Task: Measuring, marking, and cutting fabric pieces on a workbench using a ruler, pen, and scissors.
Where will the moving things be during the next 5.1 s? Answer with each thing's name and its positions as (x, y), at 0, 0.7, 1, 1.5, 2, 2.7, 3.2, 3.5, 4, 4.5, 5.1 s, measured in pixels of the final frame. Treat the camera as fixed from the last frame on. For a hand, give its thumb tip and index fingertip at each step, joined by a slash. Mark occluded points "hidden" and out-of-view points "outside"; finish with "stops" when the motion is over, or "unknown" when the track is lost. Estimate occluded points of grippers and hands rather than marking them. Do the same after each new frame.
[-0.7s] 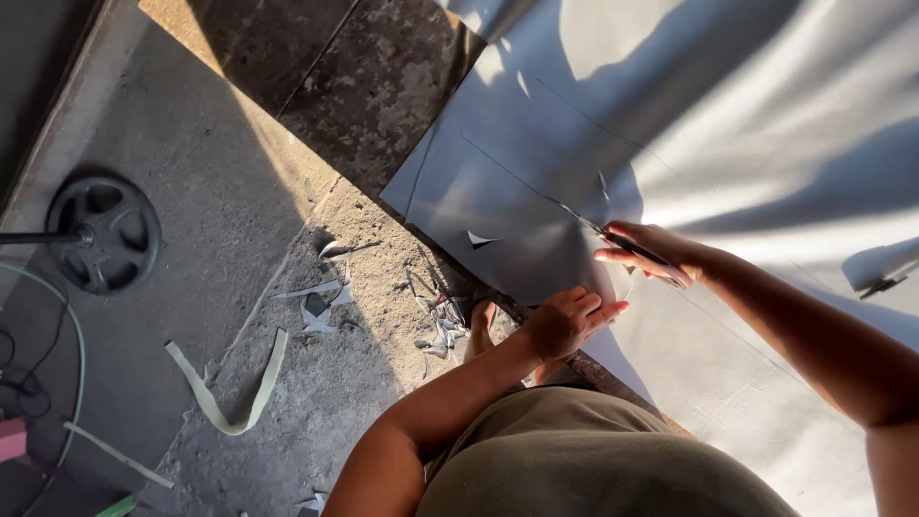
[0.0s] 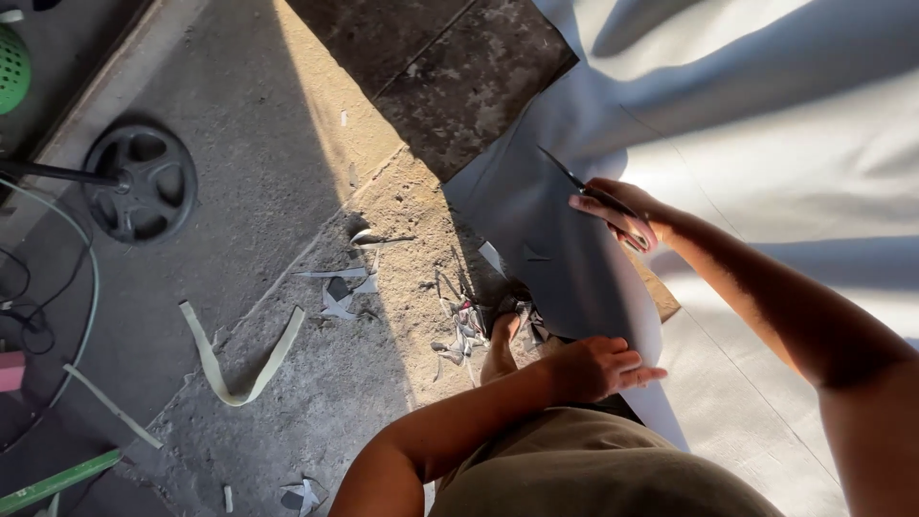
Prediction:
large scissors: (603, 200) outside outside outside outside (850, 322) (903, 336) (899, 338) (890, 364) (726, 364) (737, 381)
grey and black fabric piece: (560, 251) (755, 413) (753, 307) (749, 283) (707, 280) (711, 296) (714, 293) (704, 293) (714, 296) (699, 262) (721, 299)
left hand: (644, 385)/(660, 374) (693, 341)/(691, 355) (607, 220)/(598, 213) (785, 278)/(777, 262) (710, 257)/(685, 247) (724, 298)/(708, 271) (728, 296)/(707, 259) (690, 254)/(693, 245) (710, 289)/(704, 292) (732, 274)/(703, 239) (775, 310)/(762, 268)
right hand: (572, 203)/(584, 208) outside outside outside/(912, 500) (911, 439)/(912, 432) (820, 314)/(847, 296) (844, 323)/(891, 298) (841, 334)/(888, 301) (816, 342)/(873, 326) (715, 362)/(717, 324) (729, 394)/(726, 364)

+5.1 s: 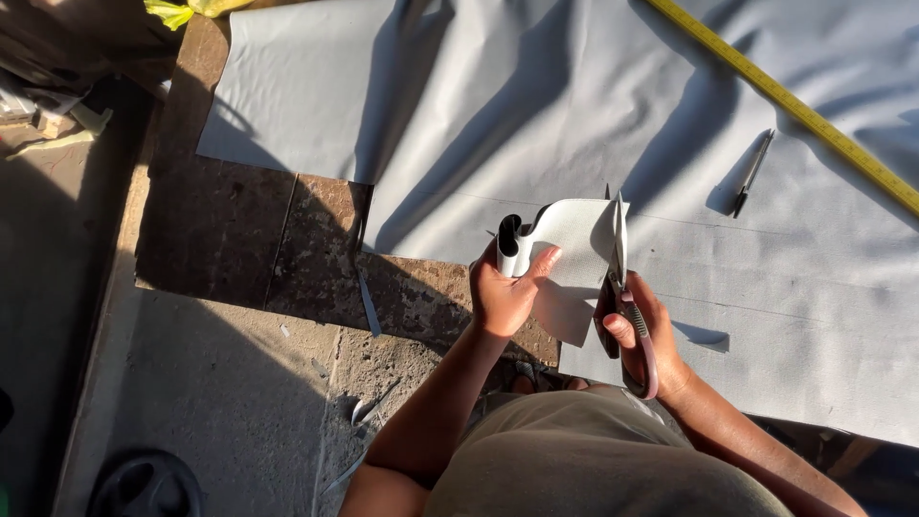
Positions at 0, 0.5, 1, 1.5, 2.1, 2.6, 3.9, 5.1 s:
large scissors: (622, 302) (669, 306) (634, 300) (573, 348) (565, 337) (567, 322) (581, 250) (554, 201)
grey and black fabric piece: (563, 258) (583, 275) (541, 285) (446, 72) stops
left hand: (564, 246)/(536, 228) (581, 268)/(564, 239) (538, 277)/(527, 246) (469, 143)/(426, 107) (555, 273)/(555, 268) (558, 263)/(551, 268) (558, 240)/(555, 245) (574, 261)/(571, 232)
right hand: (618, 315)/(612, 295) (656, 347)/(638, 299) (608, 338)/(611, 287) (557, 328)/(552, 356) (562, 308)/(543, 336) (550, 295)/(555, 317) (568, 223)/(568, 249) (547, 199)/(556, 205)

